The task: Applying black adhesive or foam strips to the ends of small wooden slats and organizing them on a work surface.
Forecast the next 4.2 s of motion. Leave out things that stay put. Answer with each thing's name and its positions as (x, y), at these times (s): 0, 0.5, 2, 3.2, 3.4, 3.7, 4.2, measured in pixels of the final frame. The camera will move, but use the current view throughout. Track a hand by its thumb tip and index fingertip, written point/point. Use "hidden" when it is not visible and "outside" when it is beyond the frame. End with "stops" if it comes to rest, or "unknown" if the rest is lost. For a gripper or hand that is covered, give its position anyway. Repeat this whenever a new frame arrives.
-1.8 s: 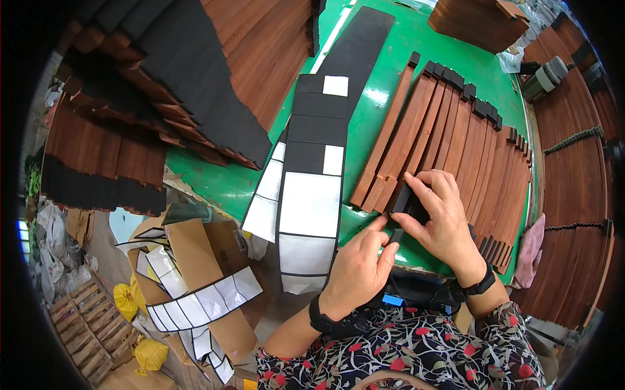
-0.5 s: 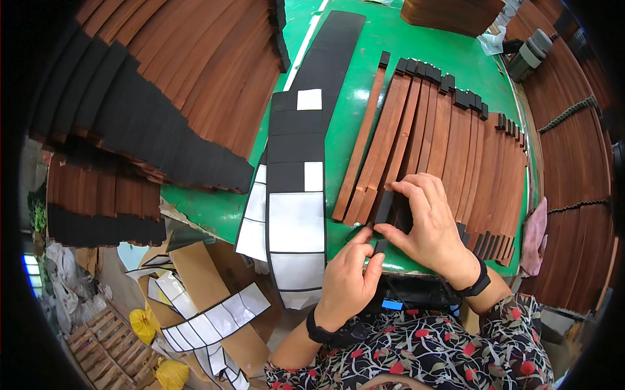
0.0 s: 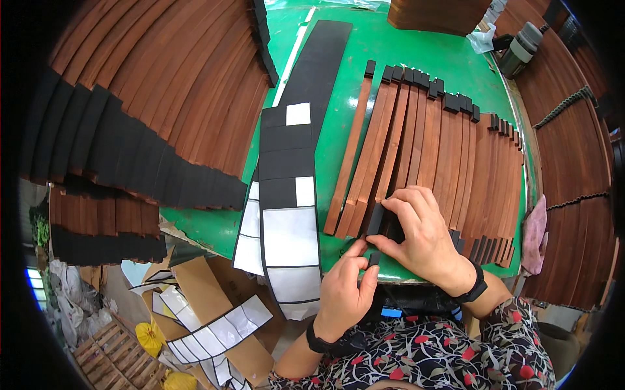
small black foam strip: (374, 259) (377, 259) (381, 259) (371, 259) (359, 262) (343, 255) (366, 280)
left hand: (376, 267)/(364, 264) (380, 266)/(367, 264) (383, 268)/(369, 263) (374, 269)/(362, 265) (362, 271)/(353, 268) (349, 266)/(341, 262) (359, 271)/(361, 273)
right hand: (380, 237)/(389, 202) (381, 233)/(394, 198) (383, 234)/(392, 199) (377, 231)/(379, 199) (384, 225)/(385, 197) (386, 240)/(381, 200) (369, 294)/(357, 274)

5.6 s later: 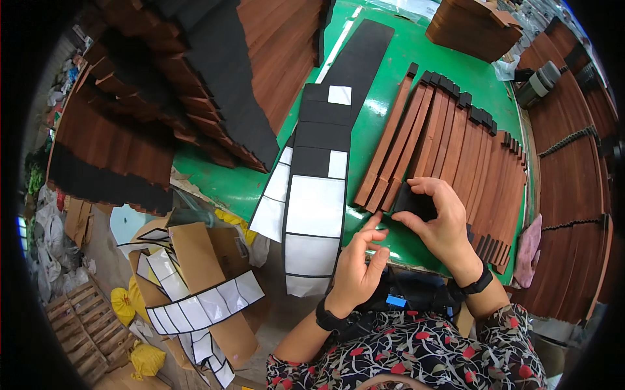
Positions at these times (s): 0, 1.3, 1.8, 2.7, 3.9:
brown wooden slat: (412, 141) (412, 141) (412, 141) (410, 144) (399, 151)
small black foam strip: (401, 198) (393, 199) (392, 197) (390, 199) (378, 203)
left hand: (388, 248)/(380, 236) (394, 256)/(383, 242) (395, 256)/(384, 244) (397, 256)/(384, 245) (370, 230)/(359, 217)
right hand: (397, 216)/(417, 189) (396, 218)/(405, 190) (395, 216)/(404, 190) (392, 217)/(400, 188) (409, 163)/(400, 150)

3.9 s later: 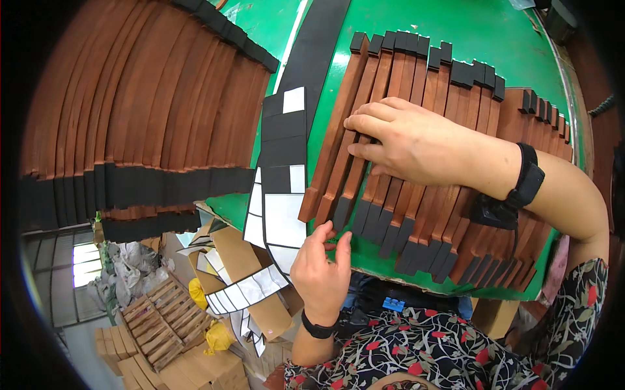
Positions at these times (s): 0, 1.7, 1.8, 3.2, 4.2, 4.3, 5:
brown wooden slat: (360, 151) (370, 120) (369, 121) (369, 124) (369, 124) (370, 124) (372, 118)
small black foam strip: (342, 214) (334, 223) (334, 224) (343, 212) stops
left hand: (345, 237)/(328, 226) (329, 244)/(324, 245) (330, 245)/(324, 246) (338, 235)/(335, 221) stops
right hand: (375, 163)/(363, 148) (375, 162)/(372, 156) (374, 163)/(372, 156) (369, 159)/(359, 145) (371, 159)/(358, 146) (374, 160)/(359, 146) (377, 192)/(345, 198)

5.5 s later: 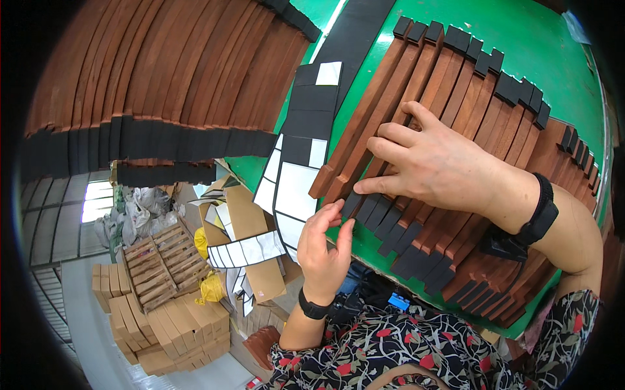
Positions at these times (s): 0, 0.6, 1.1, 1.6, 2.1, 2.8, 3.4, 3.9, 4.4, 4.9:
brown wooden slat: (400, 113) (402, 112) (401, 107) (406, 109) (406, 108) (399, 100) (408, 101) stops
small black foam strip: hidden hidden hidden hidden hidden hidden (306, 161) (315, 171) (366, 143) (372, 172)
black foam sheet with white backing: (302, 165) (302, 165) (302, 165) (302, 165) (302, 165) (327, 150) (303, 166) (314, 170) (306, 145) (308, 150)
left hand: (348, 221)/(336, 204) (344, 220)/(338, 205) (346, 215)/(348, 204) (353, 215)/(340, 203) (356, 209)/(345, 195) (313, 156)/(297, 143) (293, 176)/(295, 160) (308, 171)/(300, 140) (303, 140)/(278, 108) (328, 190)/(325, 162)
right hand: (398, 184)/(365, 186) (393, 183)/(362, 184) (391, 185)/(360, 184) (399, 172)/(359, 179) (392, 193)/(361, 183) (365, 192)/(354, 176) (317, 182)/(304, 142) (323, 190)/(312, 161) (366, 161)/(354, 122) (374, 195)/(364, 150)

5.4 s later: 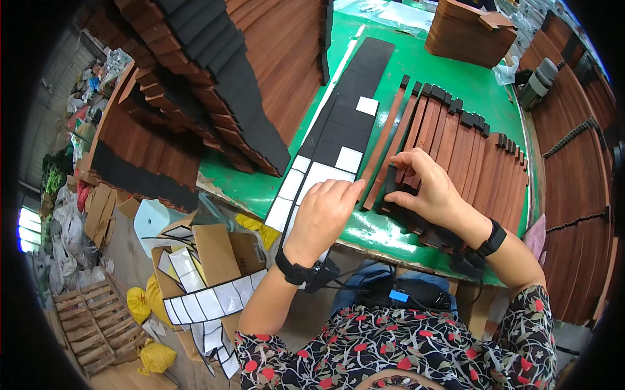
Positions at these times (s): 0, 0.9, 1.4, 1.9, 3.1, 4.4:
small black foam strip: (391, 179) (369, 206) (366, 199) (366, 197) (362, 198) (359, 202)
left hand: (350, 202)/(360, 181) (376, 214)/(368, 201) (360, 208)/(358, 192) (363, 206)/(358, 193) (358, 204)/(355, 193) (359, 212)/(350, 204)
right hand: (390, 200)/(392, 159) (381, 211)/(375, 188) (391, 210)/(388, 167) (386, 211)/(386, 172) (382, 213)/(386, 173) (382, 212)/(368, 187)

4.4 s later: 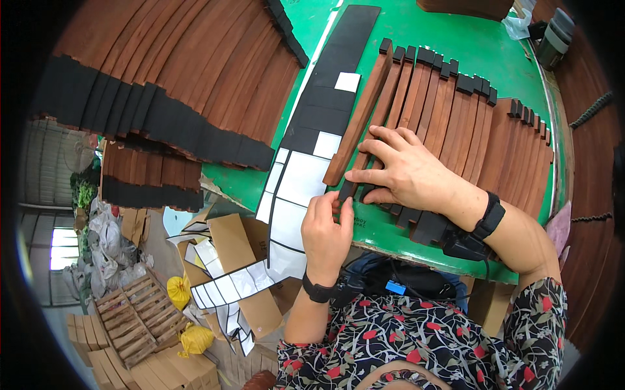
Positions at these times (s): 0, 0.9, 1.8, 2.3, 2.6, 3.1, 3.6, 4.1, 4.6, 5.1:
brown wooden slat: (378, 119) (376, 112) (385, 112) (387, 97) stops
small black foam strip: hidden hidden hidden hidden hidden (329, 139) (326, 146) (332, 139) (322, 159) (333, 167)
black foam sheet with white backing: (311, 156) (311, 156) (311, 156) (316, 153) (321, 154) (321, 158) (319, 160) (298, 150) stops
left hand: (348, 201)/(338, 193) (349, 196)/(340, 191) (319, 187)/(306, 181) (315, 161)/(296, 150) (323, 155)/(297, 139) (320, 151)/(314, 142) (314, 143)/(300, 119) (329, 154)/(319, 132) (325, 161)/(316, 149) (335, 177)/(327, 165)
right hand: (371, 201)/(352, 175) (358, 204)/(354, 192) (369, 198)/(359, 185) (360, 167)/(355, 156) (342, 146)/(339, 135) (334, 148)/(334, 123) (328, 153)/(337, 135) (334, 132)/(346, 134) (326, 144)/(338, 154) (368, 147)/(355, 136)

